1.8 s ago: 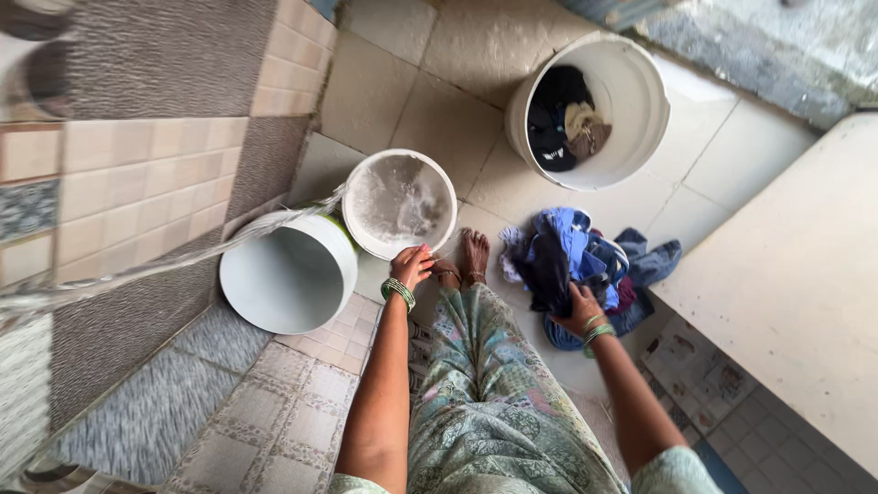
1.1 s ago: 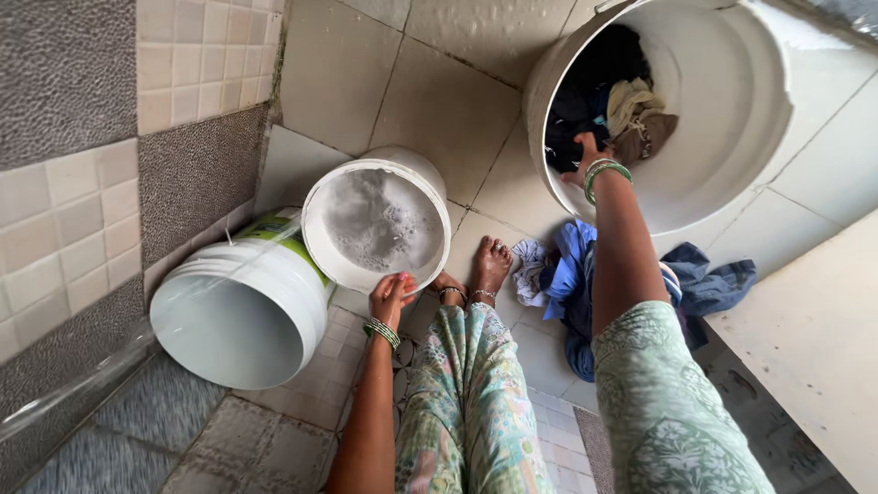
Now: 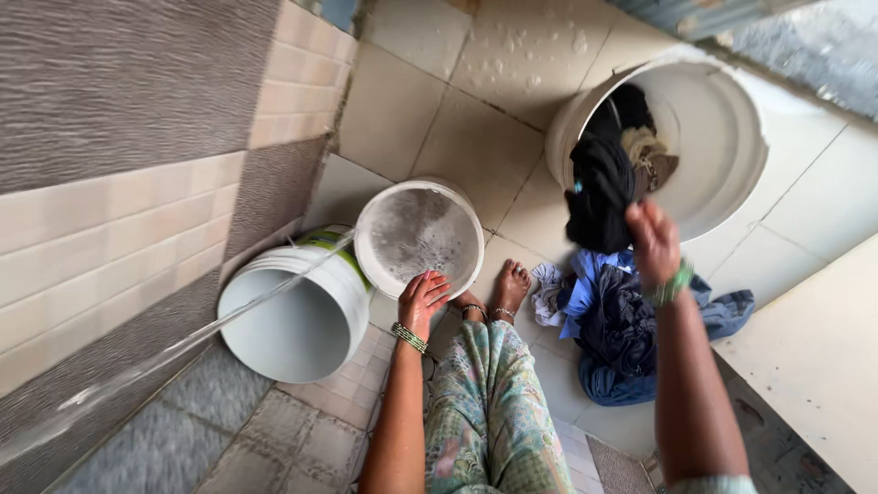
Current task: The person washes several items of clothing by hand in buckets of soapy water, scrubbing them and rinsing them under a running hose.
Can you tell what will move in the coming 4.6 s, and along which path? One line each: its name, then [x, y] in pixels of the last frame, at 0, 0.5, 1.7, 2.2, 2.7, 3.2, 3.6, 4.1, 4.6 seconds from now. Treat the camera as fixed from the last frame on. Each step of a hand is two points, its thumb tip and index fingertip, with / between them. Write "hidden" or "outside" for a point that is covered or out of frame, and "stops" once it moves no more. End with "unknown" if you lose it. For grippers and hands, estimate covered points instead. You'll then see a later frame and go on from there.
black garment with red and white print: [599, 189] [310, 300] [394, 275] [415, 261] [415, 269] [387, 302] [404, 337] [410, 259] [415, 263]
left hand: [425, 275]/[435, 273] [291, 281]/[311, 244] [392, 305]/[380, 286] [402, 295]/[399, 292] [397, 301]/[397, 296] [345, 335]/[348, 313] [383, 450]/[369, 405] [379, 248]/[391, 244] [415, 282]/[414, 290]
right hand: [633, 213]/[634, 232] [284, 321]/[314, 278] [416, 245]/[431, 246] [422, 338]/[411, 325] [438, 321]/[433, 317] [433, 316]/[419, 296] [440, 247]/[431, 248] [430, 319]/[419, 292] [425, 281]/[440, 262]

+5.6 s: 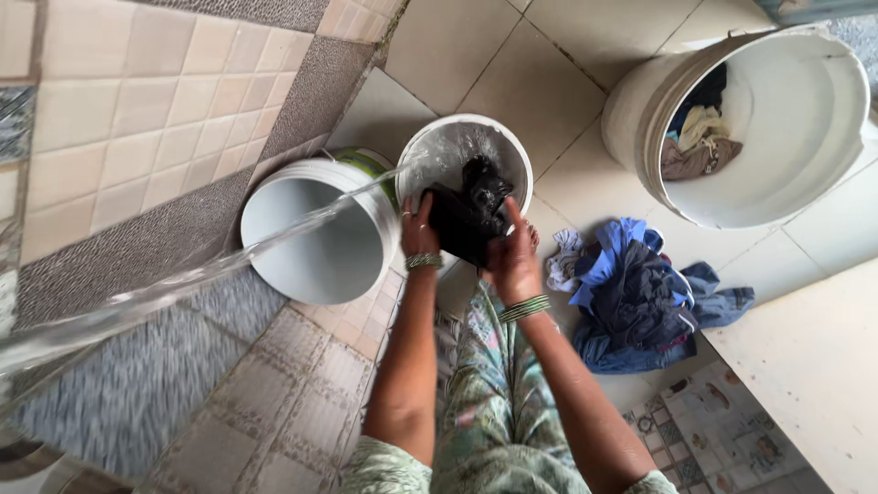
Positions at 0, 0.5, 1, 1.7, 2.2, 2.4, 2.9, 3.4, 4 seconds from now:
black garment with red and white print: [471, 213] [471, 195] [458, 162] [462, 198] [459, 164] [451, 165] [400, 176] [226, 122] [274, 190]
left hand: [427, 217]/[426, 188] [452, 192]/[447, 173] [424, 223]/[423, 183] [419, 234]/[416, 206] [461, 174]/[456, 153] [459, 171]/[452, 143] [294, 208]/[298, 175] [186, 155]/[192, 127] [220, 186]/[229, 169]
right hand: [488, 248]/[503, 222] [483, 181]/[482, 164] [498, 213]/[496, 188] [470, 302]/[462, 269] [494, 172]/[491, 153] [498, 172]/[494, 150] [403, 345]/[367, 258] [42, 292]/outside [257, 191]/[225, 133]

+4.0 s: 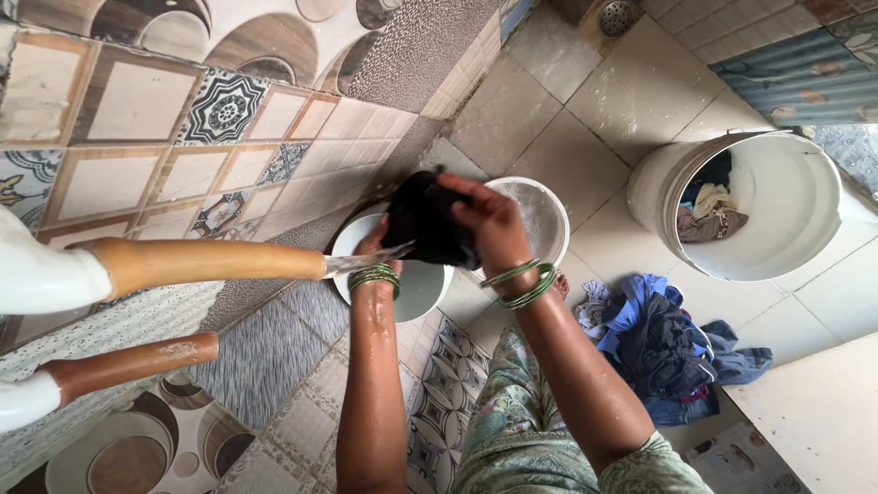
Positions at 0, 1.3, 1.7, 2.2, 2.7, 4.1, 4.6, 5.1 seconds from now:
black garment with red and white print: [431, 220] [450, 193] [452, 219] [427, 202] [442, 187] [445, 187] [441, 179] [422, 217]
left hand: [381, 215]/[383, 206] [418, 187]/[434, 181] [401, 224]/[413, 213] [393, 212]/[391, 189] [409, 192]/[424, 179] [370, 197]/[375, 198] [406, 240]/[393, 226] [454, 203]/[430, 186]
right hand: [453, 212]/[443, 180] [422, 221]/[436, 194] [484, 185]/[491, 163] [437, 184]/[441, 147] [418, 189]/[437, 167] [411, 228]/[420, 210] [390, 227]/[399, 175] [411, 270]/[419, 211]

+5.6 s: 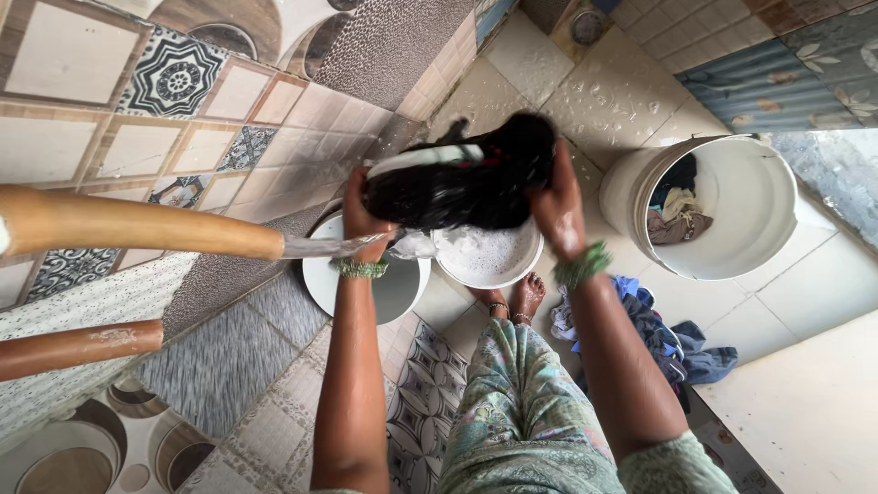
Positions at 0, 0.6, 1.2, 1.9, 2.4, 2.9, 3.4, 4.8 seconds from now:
black garment with red and white print: [460, 181] [347, 231] [420, 286] [538, 313] [649, 342] stops
black garment: [680, 172] [680, 172] [680, 172] [680, 172] [680, 172] [703, 186] [716, 213] [490, 224]
left hand: [419, 200]/[386, 169] [329, 230]/[320, 189] [426, 244]/[442, 233] [552, 289]/[537, 276] [524, 272]/[515, 273] [494, 274]/[487, 272] [516, 278]/[515, 278] [471, 247]/[468, 245]
right hand: [532, 178]/[552, 136] [378, 216]/[368, 208] [442, 353]/[438, 331] [531, 342]/[528, 335] [707, 303]/[710, 302] [673, 193]/[678, 172] [694, 274]/[704, 285] [515, 200]/[531, 182]

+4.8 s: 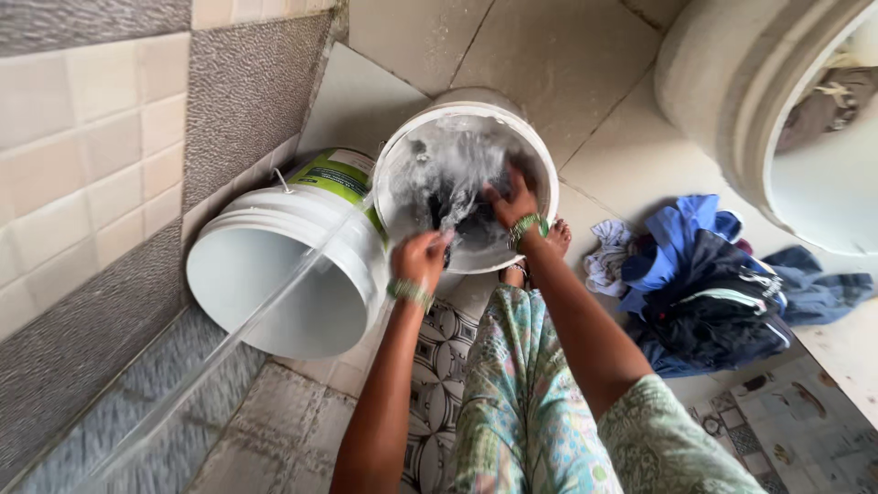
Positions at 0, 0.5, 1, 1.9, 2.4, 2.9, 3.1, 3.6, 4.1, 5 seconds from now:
black garment: [464, 199] [446, 257] [476, 170] [462, 209] [457, 159] [448, 200] [315, 376] outside [94, 267] outside
left hand: [443, 237]/[438, 234] [399, 322]/[394, 320] [439, 221]/[442, 191] [415, 231]/[398, 210] [450, 188]/[444, 173] [386, 236]/[388, 203] [211, 377]/[186, 332] outside [23, 353]/outside outside
right hand: [500, 145]/[525, 104] [451, 274]/[463, 225] [507, 193]/[489, 170] [507, 270]/[496, 234] [494, 168]/[496, 135] [459, 271]/[486, 232] outside/[352, 415] outside [53, 302]/[63, 239] outside

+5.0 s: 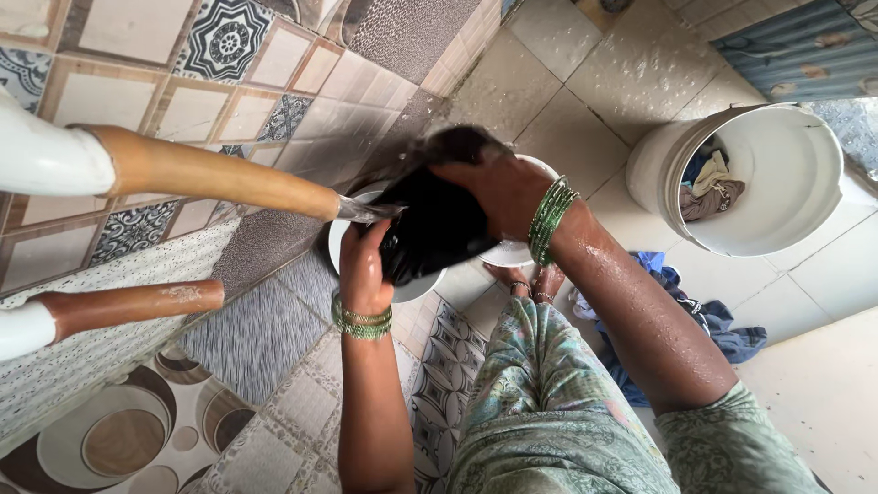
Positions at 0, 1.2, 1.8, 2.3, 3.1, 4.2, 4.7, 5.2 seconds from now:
black garment: [436, 213] [365, 241] [466, 197] [430, 211] [431, 161] [417, 168] [437, 166] [516, 155]
left hand: [384, 223]/[382, 208] [277, 277]/[282, 262] [441, 198]/[430, 186] [367, 224]/[377, 236] [412, 191]/[408, 185] [392, 227]/[360, 211] [482, 172]/[456, 149] [463, 154]/[438, 131]
right hand: [488, 230]/[430, 167] [412, 220]/[373, 184] [430, 225]/[447, 202] [485, 236]/[458, 161] [401, 176]/[404, 153] [407, 199]/[397, 169] [423, 202]/[439, 173] [590, 171]/[595, 149]

